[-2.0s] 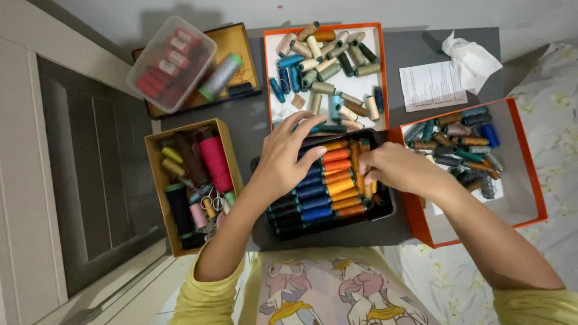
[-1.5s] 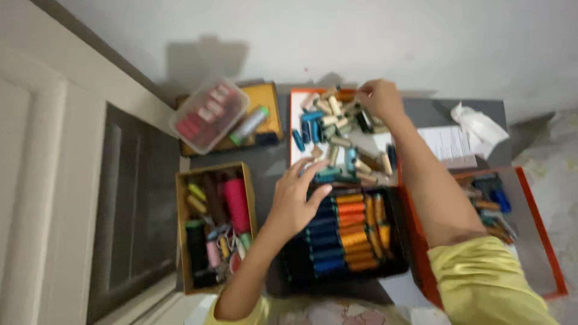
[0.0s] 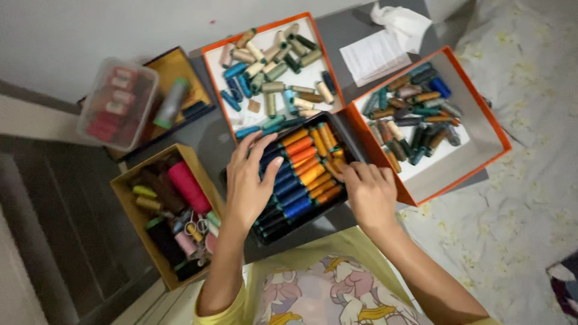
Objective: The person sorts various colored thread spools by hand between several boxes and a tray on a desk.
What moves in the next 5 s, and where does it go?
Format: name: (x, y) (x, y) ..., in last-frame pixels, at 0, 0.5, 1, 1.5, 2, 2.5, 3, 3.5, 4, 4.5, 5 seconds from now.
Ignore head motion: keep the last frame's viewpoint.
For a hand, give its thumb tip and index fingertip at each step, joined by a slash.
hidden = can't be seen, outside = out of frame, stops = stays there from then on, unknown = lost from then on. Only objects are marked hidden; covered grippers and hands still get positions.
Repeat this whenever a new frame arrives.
thick ochre thread spool: (340, 166) (346, 176) stops
golden brown thread spool: (437, 119) (437, 119) (437, 119) (437, 119) (459, 120) (477, 85) (548, 79) (371, 98) (321, 113) (294, 165) (311, 177)
ochre thread spool: (428, 96) (428, 96) (428, 96) (428, 96) (428, 96) (428, 96) (423, 101) (420, 103) (540, 68) (349, 130) (320, 142)
left hand: (279, 158)/(272, 135) (274, 150)/(267, 129) (260, 142)/(248, 123) (243, 158)/(228, 138) (249, 153)/(235, 132) (266, 145)/(256, 120) (482, 105)/(463, 81) (355, 111)/(346, 98) (314, 127)/(305, 109) (285, 171)/(277, 165) (311, 186)/(305, 177)
right hand: (342, 176)/(343, 167) (516, 161)/(516, 157) (516, 144)/(518, 134) (446, 126)/(449, 117) (456, 130)/(454, 105) (448, 91)/(444, 81) (484, 81)/(480, 40) (418, 108)/(420, 102) (553, 70)/(551, 53) (367, 134)/(363, 122) (311, 145)/(309, 133)

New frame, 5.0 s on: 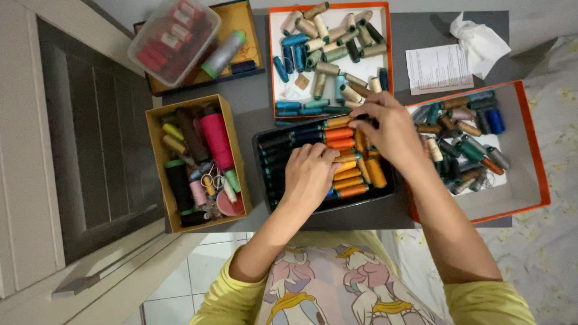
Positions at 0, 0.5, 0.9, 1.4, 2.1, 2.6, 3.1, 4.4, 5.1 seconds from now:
golden brown thread spool: (344, 156) (351, 146) stops
ochre thread spool: (360, 126) (379, 128) stops
golden brown thread spool: (453, 163) (453, 163) (453, 163) (453, 163) (453, 163) (450, 172) (379, 166) hidden (376, 165)
left hand: (339, 166)/(336, 155) (347, 159)/(341, 146) (351, 149)/(339, 109) (342, 138)/(341, 107) (358, 167)/(356, 155) (352, 163)/(349, 151) (339, 160)/(343, 149) (400, 154)/(394, 135) (361, 182)/(354, 167)
right hand: (353, 124)/(355, 112) (471, 113)/(472, 104) (497, 145)/(500, 142) (486, 164)/(488, 153) (467, 170)/(470, 158) (429, 183)/(432, 179) (379, 177)/(379, 168) (429, 159)/(424, 136) (478, 162)/(474, 152)

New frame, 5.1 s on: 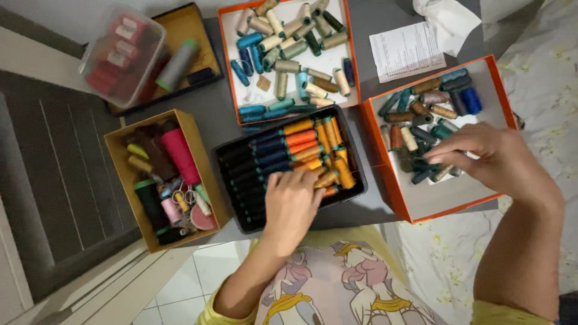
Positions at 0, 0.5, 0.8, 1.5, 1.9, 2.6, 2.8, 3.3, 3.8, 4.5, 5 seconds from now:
golden brown thread spool: (326, 179) (296, 136) (339, 143) (308, 256) (310, 265) (288, 196) (311, 209) (309, 170) stops
left hand: (324, 191)/(315, 177) (293, 151)/(282, 133) (329, 155)/(318, 129) (293, 250)/(290, 237) (293, 241)/(290, 232) (292, 221)/(288, 214) (301, 227)/(296, 219) (308, 177)/(295, 174) (329, 178)/(309, 136) (164, 140)/(105, 129) (227, 132)/(180, 103)
right hand: (438, 160)/(433, 150) (500, 141)/(494, 119) (363, 178)/(359, 123) (337, 207)/(327, 206) (335, 221)/(331, 216) (328, 244)/(321, 243) (345, 255)/(330, 251) (358, 182)/(348, 172) (334, 185)/(341, 139) (549, 187)/(565, 195) (444, 120)/(461, 104)

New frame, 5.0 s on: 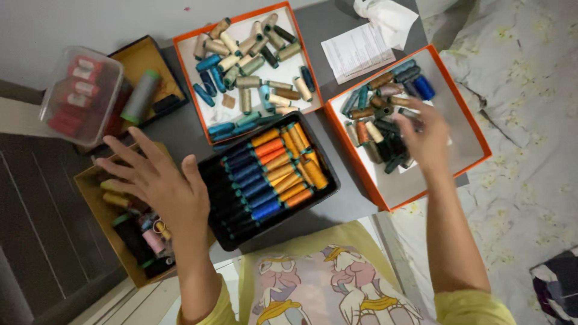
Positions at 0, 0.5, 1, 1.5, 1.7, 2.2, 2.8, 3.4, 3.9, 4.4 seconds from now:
deep orange box with white interior: (408, 128) (408, 128) (408, 128) (387, 143) (393, 141) (442, 134) (351, 27) (264, 23) outside outside
left hand: (186, 152)/(135, 130) (211, 143)/(162, 114) (294, 131)/(267, 89) (254, 105)/(224, 68) (224, 95)/(193, 60) (194, 100)/(163, 57) (219, 35)/(213, 17) (213, 31)/(228, 17) (206, 31)/(226, 17) (226, 36)/(240, 37)
right hand: (397, 117)/(409, 101) (475, 107)/(472, 99) (514, 153)/(513, 121) (433, 188)/(458, 177) (422, 189)/(432, 176) (484, 180)/(522, 155) (386, 49)/outside (286, 75)/(280, 59) (328, 53)/(290, 35) (408, 54)/(431, 46)

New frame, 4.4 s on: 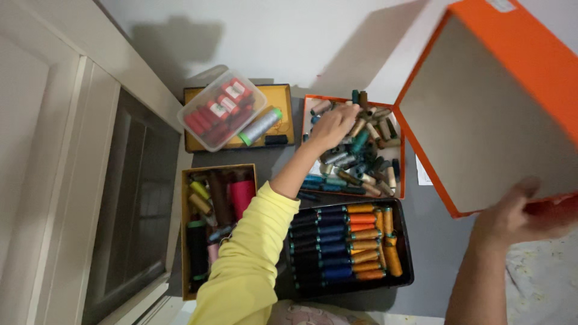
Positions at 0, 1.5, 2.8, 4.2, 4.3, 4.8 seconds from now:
deep orange box with white interior: (492, 113) (274, 87) (373, 269) (373, 276) stops
black plastic tray: (347, 249) (363, 242) (473, 162) (478, 173) stops
thick ochre thread spool: (393, 260) (405, 267) (461, 203) (470, 218) stops
golden brown thread spool: (364, 236) (377, 244) (482, 177) (489, 189) stops
ochre thread spool: (388, 221) (410, 229) (496, 199) (498, 206) stops
golden brown thread spool: (364, 246) (377, 255) (471, 177) (478, 189) stops
turquoise thread spool: hidden (309, 189) (309, 189) (322, 205) (324, 205) hidden
bright blue thread spool: (312, 179) (312, 179) (312, 179) (362, 170) (371, 155) hidden
left hand: (354, 107)/(356, 109) (230, 133)/(232, 116) (328, 262)/(310, 226) (343, 205)/(344, 203) (351, 212)/(351, 210) (344, 188)/(333, 155)
right hand: (528, 185)/(554, 187) (413, 250)/(406, 255) (474, 215)/(453, 219) (387, 178)/(384, 170) (392, 170)/(391, 162) (343, 181)/(345, 172)

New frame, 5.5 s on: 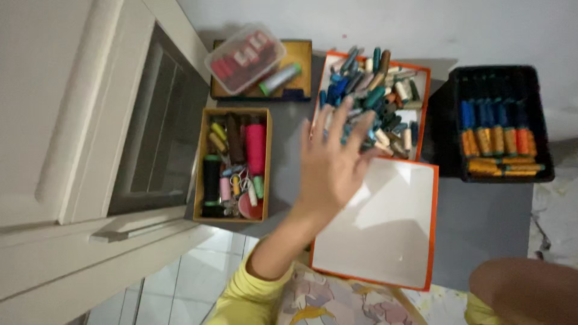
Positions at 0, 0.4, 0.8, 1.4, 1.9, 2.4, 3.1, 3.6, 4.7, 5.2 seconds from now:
bright blue thread spool: hidden (323, 131) (323, 127) (380, 89) (376, 148) (330, 167) stops
teal blue thread spool: (322, 99) (322, 99) (322, 99) (322, 99) (322, 99) (322, 99) (322, 99) (332, 100) (486, 92) outside
left hand: (374, 150)/(369, 114) (308, 140)/(312, 118) (308, 140)/(307, 117) (366, 120)/(371, 116) (337, 122)/(334, 92) (319, 164)/(320, 144) (318, 105)/(325, 90) (334, 100)/(328, 100) (353, 111)/(354, 115) (369, 98)/(368, 104)
right hand: (454, 164)/(466, 138) (360, 133)/(349, 126) (324, 135)/(319, 121) (400, 93)/(396, 84) (397, 148)/(392, 135) (330, 181)/(336, 177) (380, 147)/(385, 138) (402, 154)/(407, 144) (484, 107)/(478, 93) outside

